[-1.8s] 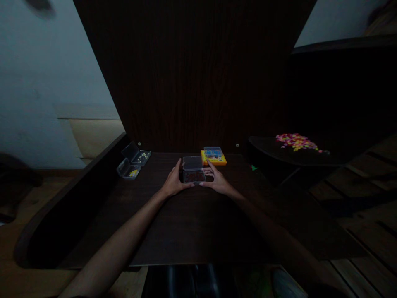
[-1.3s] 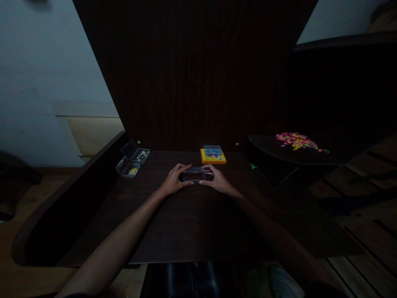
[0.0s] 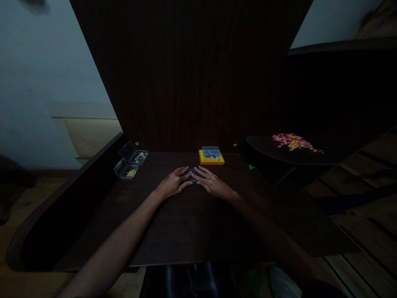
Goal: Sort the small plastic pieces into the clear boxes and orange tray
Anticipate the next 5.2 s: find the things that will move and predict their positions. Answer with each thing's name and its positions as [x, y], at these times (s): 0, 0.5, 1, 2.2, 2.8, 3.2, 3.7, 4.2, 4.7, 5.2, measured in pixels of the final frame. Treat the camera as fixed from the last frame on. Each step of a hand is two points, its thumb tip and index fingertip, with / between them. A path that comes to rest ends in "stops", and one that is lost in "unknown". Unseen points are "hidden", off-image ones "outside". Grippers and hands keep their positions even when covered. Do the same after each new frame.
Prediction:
clear plastic box with dark pieces: [192, 176] [194, 175] [212, 153] [212, 148] stops
clear plastic box with white pieces: [138, 157] [138, 157] [138, 157] [139, 157] [148, 158] [173, 162] [193, 173] [194, 176] stops
left hand: [191, 184]/[193, 174] [191, 185]/[192, 167] [185, 175]/[185, 163] [152, 164]/[148, 159] [152, 164]/[154, 157] [171, 169]/[174, 159] [189, 181]/[192, 177] [190, 184]/[193, 180] [191, 184]/[189, 170] [190, 185]/[179, 156]
right hand: [198, 184]/[190, 175] [196, 182]/[192, 172] [216, 154]/[214, 147] [214, 153]/[211, 145] [206, 175]/[199, 171] [204, 180]/[200, 167] [200, 184]/[207, 160] [199, 185]/[202, 163] stops

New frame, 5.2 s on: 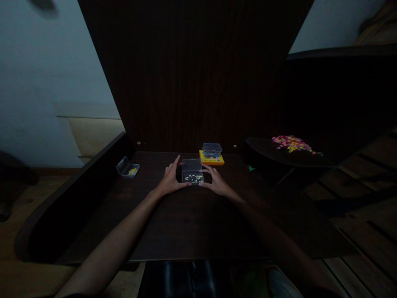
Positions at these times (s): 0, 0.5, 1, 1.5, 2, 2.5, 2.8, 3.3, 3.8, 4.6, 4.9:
clear plastic box with white pieces: [193, 176] [193, 178] [194, 177] [194, 177] [193, 177] [193, 177] [194, 177] [193, 178] [196, 177] [212, 145] [213, 145]
left hand: [190, 185]/[180, 155] [191, 184]/[190, 165] [191, 184]/[194, 174] [190, 185]/[193, 174] [190, 185]/[193, 175] [189, 184]/[193, 175] [188, 184]/[193, 176] [189, 185]/[193, 176] [191, 185]/[195, 172] [179, 176]/[184, 168] [178, 175]/[182, 168]
right hand: [200, 184]/[201, 163] [200, 184]/[198, 166] [199, 185]/[194, 171] [200, 184]/[192, 174] [200, 184]/[191, 174] [200, 184]/[191, 174] [200, 184]/[191, 175] [197, 185]/[191, 175] [196, 185]/[193, 172] [216, 149]/[212, 143] [216, 149]/[212, 143]

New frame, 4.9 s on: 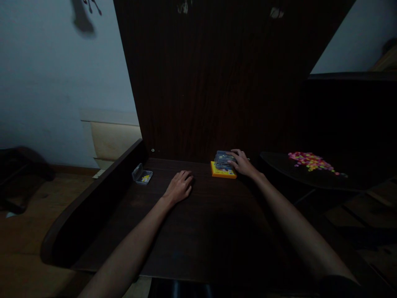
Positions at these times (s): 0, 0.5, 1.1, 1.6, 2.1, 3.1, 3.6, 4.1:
small clear box with yellow pieces: [145, 176] [145, 176] [145, 176] [145, 176] [144, 177] [184, 179] [202, 188] [204, 189]
left hand: [190, 185]/[194, 179] [181, 179]/[182, 175] [175, 177]/[171, 173] [168, 176]/[166, 170] [161, 175]/[163, 171] [190, 190]/[200, 182] [209, 201]/[217, 199] [208, 203]/[218, 201]
right hand: [228, 161]/[225, 155] [227, 164]/[225, 154] [227, 164]/[224, 154] [225, 162]/[225, 154] [226, 163]/[224, 154] [213, 196]/[209, 184] [212, 200]/[213, 176] [213, 198]/[212, 177]

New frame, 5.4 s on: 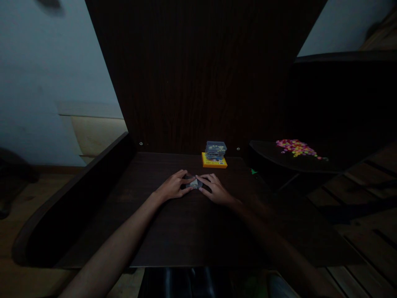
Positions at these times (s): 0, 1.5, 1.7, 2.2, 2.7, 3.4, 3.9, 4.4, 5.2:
small clear box with yellow pieces: [194, 184] [195, 184] [195, 183] [195, 183] [196, 184] [209, 158] [216, 144] stops
left hand: [193, 189]/[196, 179] [192, 189]/[199, 181] [192, 189]/[199, 181] [192, 189]/[199, 181] [193, 189]/[198, 179] [188, 181]/[189, 168] [182, 176]/[187, 164] [180, 174]/[185, 160] [181, 174]/[184, 167]
right hand: [200, 189]/[195, 175] [200, 189]/[193, 177] [200, 189]/[193, 177] [199, 189]/[193, 177] [198, 188]/[192, 178] [213, 163]/[206, 155] [220, 147]/[214, 141] [220, 146]/[214, 140] [204, 175]/[200, 167]

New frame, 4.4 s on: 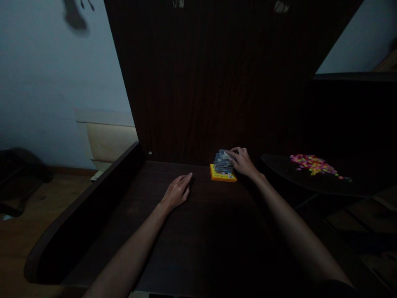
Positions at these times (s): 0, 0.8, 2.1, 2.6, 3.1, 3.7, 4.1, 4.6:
left hand: [188, 187]/[193, 173] [189, 187]/[192, 179] [193, 202]/[196, 188] [195, 204]/[195, 188] [194, 206]/[195, 190] unknown
right hand: [229, 158]/[223, 152] [213, 189]/[209, 181] [205, 204]/[201, 192] stops

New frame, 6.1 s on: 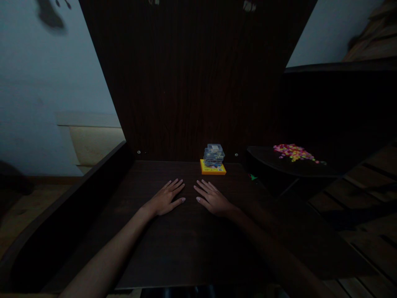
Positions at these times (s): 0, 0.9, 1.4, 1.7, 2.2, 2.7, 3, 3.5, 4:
right hand: [197, 199]/[193, 187] [197, 199]/[192, 187] [197, 199]/[193, 187] [197, 199]/[193, 187] [197, 199]/[193, 187] [197, 199]/[194, 187] [197, 199]/[194, 187] [215, 169]/[211, 159] [218, 152]/[214, 143]

